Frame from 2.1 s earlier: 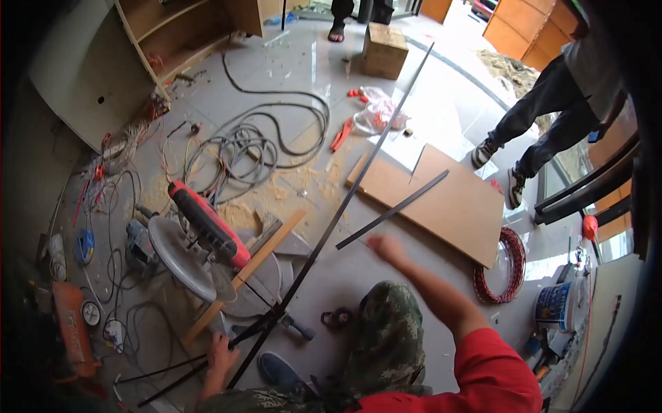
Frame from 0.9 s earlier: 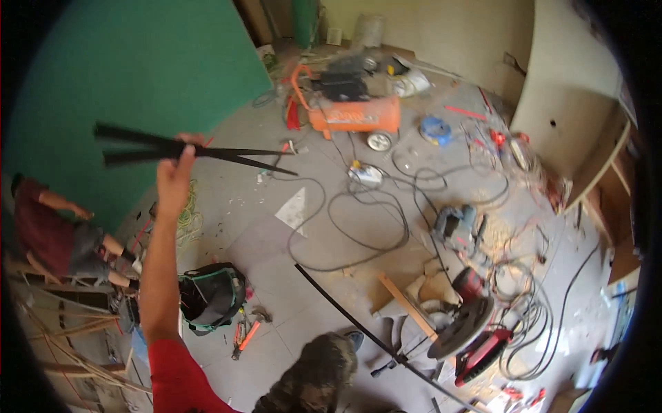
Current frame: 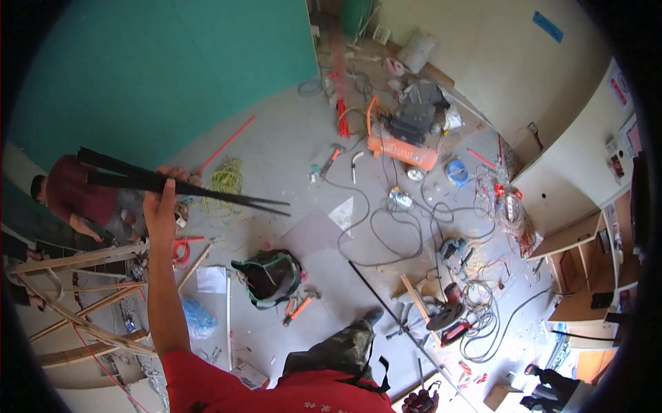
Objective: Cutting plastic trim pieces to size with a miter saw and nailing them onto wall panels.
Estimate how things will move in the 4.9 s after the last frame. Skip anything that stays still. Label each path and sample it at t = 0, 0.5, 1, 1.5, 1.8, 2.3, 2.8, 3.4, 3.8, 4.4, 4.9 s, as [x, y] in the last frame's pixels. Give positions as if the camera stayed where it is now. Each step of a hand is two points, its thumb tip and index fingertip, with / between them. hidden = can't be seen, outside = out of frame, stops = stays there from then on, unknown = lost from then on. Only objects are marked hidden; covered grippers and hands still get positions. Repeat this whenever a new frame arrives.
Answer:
black plastic trim strip: [186, 187] [181, 122] [207, 39] [254, 32] [278, 26] [323, 7] outside [257, 9] [247, 9] [231, 21] [206, 37]
black plastic trim strip: [186, 190] [182, 129] [202, 50] [248, 42] [273, 34] [293, 16] [308, 3] [273, 8] [250, 13] [234, 24] [214, 41]
black and red tape measure: [418, 402] [407, 303] [384, 201] [357, 87] [361, 54] [381, 56] [368, 4] [299, 4] [276, 14] [229, 18] [206, 34]
red pencil: hidden hidden hidden hidden hidden hidden hidden [293, 4] [270, 14] [225, 18] [201, 36]
left hand: [171, 183]/[172, 169] [171, 117]/[171, 108] [205, 38]/[206, 34] [255, 31]/[257, 32] [279, 25]/[281, 27] [319, 9]/[319, 10] outside [262, 9]/[260, 11] [246, 8]/[243, 11] [231, 20]/[228, 23] [210, 37]/[209, 41]
right hand: [430, 397]/[419, 395] [436, 304]/[428, 307] [385, 193]/[383, 199] [364, 83]/[360, 85] [365, 51]/[361, 54] [390, 53]/[382, 54] [367, 2]/[366, 4] [293, 5]/[294, 7] [271, 15]/[272, 17] [228, 17]/[224, 21] [205, 33]/[205, 36]

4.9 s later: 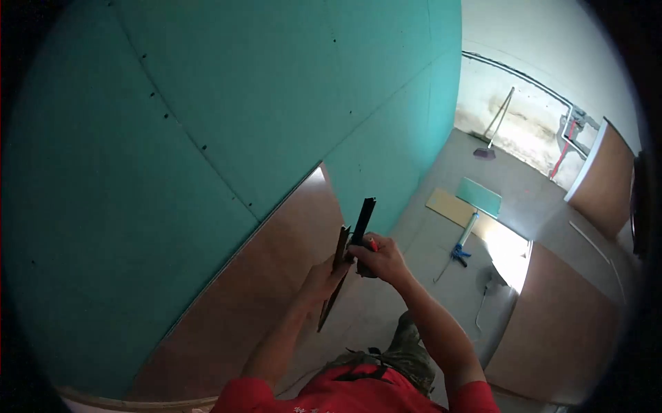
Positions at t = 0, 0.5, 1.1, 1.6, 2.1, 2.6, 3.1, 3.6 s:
black plastic trim strip: [351, 253] [379, 218] [383, 198] [385, 205] [377, 203] [365, 213] [380, 210] [322, 202]
black plastic trim strip: [335, 271] [330, 255] [279, 328] [300, 340] [304, 343] [318, 338] [305, 332] hidden
black and red tape measure: [367, 263] [392, 205] [399, 185] [401, 193] [390, 195] [376, 201] [392, 192] [341, 165]
red pencil: [373, 245] [384, 195] [390, 173] [393, 183] [382, 185] [368, 192] [348, 173] [327, 153]
left hand: [346, 267]/[347, 258] [329, 246]/[327, 248] [263, 320]/[247, 321] [281, 329]/[265, 331] [280, 337]/[260, 345] [296, 312]/[275, 325] [362, 245]/[348, 239] [317, 208]/[318, 210]
right hand: [354, 251]/[354, 251] [372, 208]/[378, 212] [380, 184]/[384, 187] [388, 192]/[391, 193] [375, 192]/[376, 194] [361, 198]/[365, 202] [367, 188]/[374, 188] [319, 174]/[316, 178]

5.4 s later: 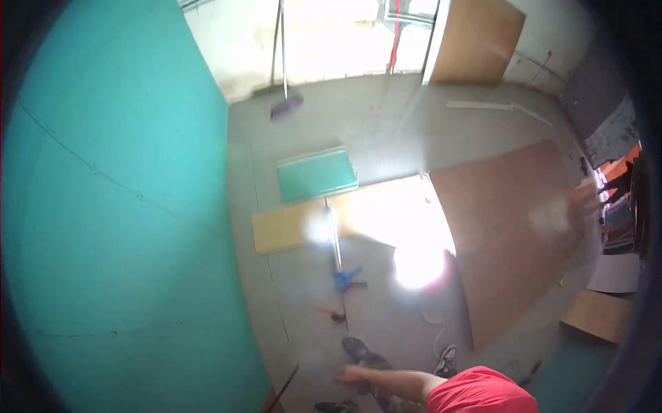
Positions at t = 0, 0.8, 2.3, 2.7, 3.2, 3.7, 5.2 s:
black plastic trim strip: [283, 388] [311, 363] outside outside outside outside hidden
left hand: outside outside/[233, 405] unknown
right hand: [346, 386]/[333, 380] [373, 310]/[354, 315] outside outside outside outside outside

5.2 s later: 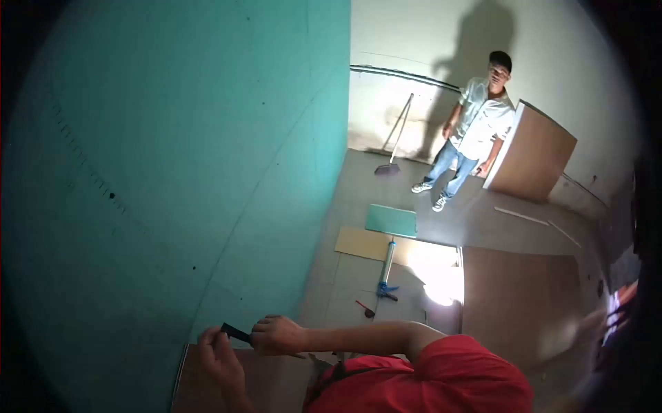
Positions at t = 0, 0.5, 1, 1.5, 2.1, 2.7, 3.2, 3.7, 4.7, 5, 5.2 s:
black plastic trim strip: [248, 339] [293, 322] [316, 344] [347, 345] [318, 318] [306, 211] [306, 155] [342, 137] [254, 256] [275, 299] [242, 310]
left hand: [221, 336]/[219, 331] [270, 320]/[267, 314] [298, 342]/[301, 339] [319, 327]/[316, 318] [241, 329]/[240, 324] [188, 239]/[203, 246] [198, 199]/[210, 207] [240, 180]/[250, 188] [219, 262]/[231, 270] [217, 299]/[213, 306] [200, 318]/[194, 321]
right hand: [260, 348]/[257, 339] [276, 333]/[273, 320] [313, 342]/[305, 338] [335, 324]/[318, 327] [252, 321]/[245, 312] [191, 225]/[207, 244] [198, 188]/[215, 207] [240, 169]/[254, 187] [258, 271]/[243, 252] [236, 279]/[231, 269] [223, 284]/[220, 277]

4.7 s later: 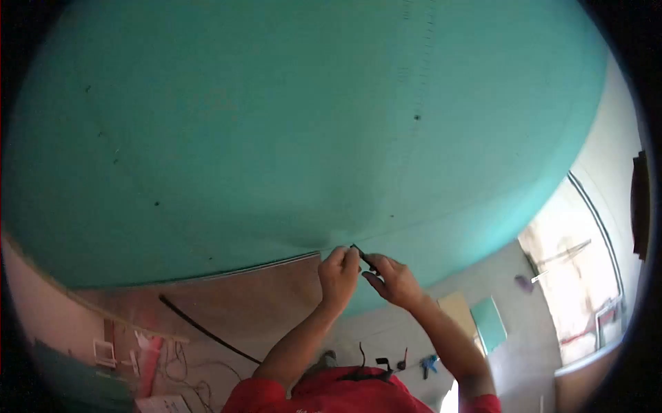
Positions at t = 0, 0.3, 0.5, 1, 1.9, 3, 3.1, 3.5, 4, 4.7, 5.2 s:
black plastic trim strip: [372, 266] [358, 294] [337, 281] [325, 282] [324, 267] [328, 279] [326, 277] [331, 272] [332, 263] [329, 295] [332, 296]
left hand: [354, 252]/[355, 260] [333, 266]/[327, 265] [315, 265]/[309, 263] [308, 268]/[306, 259] [308, 268]/[311, 256] [324, 267]/[322, 258] [326, 265]/[322, 257] [317, 253]/[316, 248] [315, 288]/[318, 287] [334, 311]/[336, 310] [334, 314]/[336, 313]
right hand: [367, 275]/[370, 260] [352, 265]/[355, 258] [343, 261]/[345, 256] [334, 266]/[338, 264] [331, 266]/[333, 262] [337, 275]/[336, 266] [336, 276]/[335, 265] [336, 295]/[336, 290] [338, 320]/[340, 319] [334, 315]/[337, 312] [336, 314]/[337, 312]

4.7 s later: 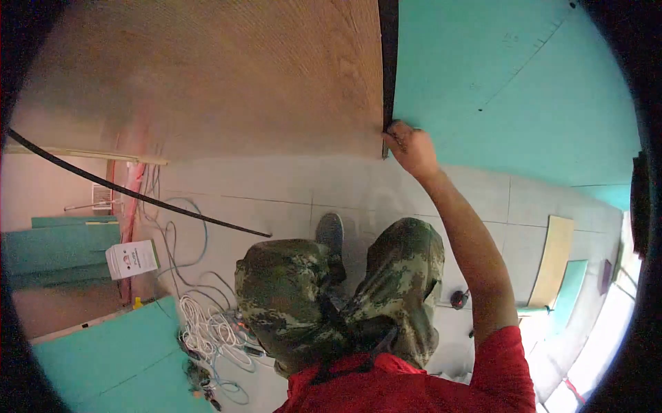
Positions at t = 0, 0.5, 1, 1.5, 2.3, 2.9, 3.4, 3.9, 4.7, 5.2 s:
black plastic trim strip: [389, 62] [395, 72] [405, 89] [415, 96] [439, 116] [456, 118] [453, 114] [444, 121] [408, 77] hidden
left hand: [391, 85]/[404, 74] [389, 111]/[400, 104] [380, 143]/[387, 137] [380, 148]/[371, 149] [387, 159]/[390, 153] [389, 156]/[393, 151] [396, 160]/[400, 154] [389, 155]/[388, 151] [350, 150]/[357, 141] unknown
right hand: [386, 138]/[392, 135] [389, 139]/[393, 134] [395, 138]/[398, 133] [405, 134]/[408, 128] [397, 133]/[399, 128] [400, 136]/[406, 130] [401, 131]/[405, 128] [402, 131]/[403, 128] [394, 127]/[397, 122] [388, 140]/[392, 134]

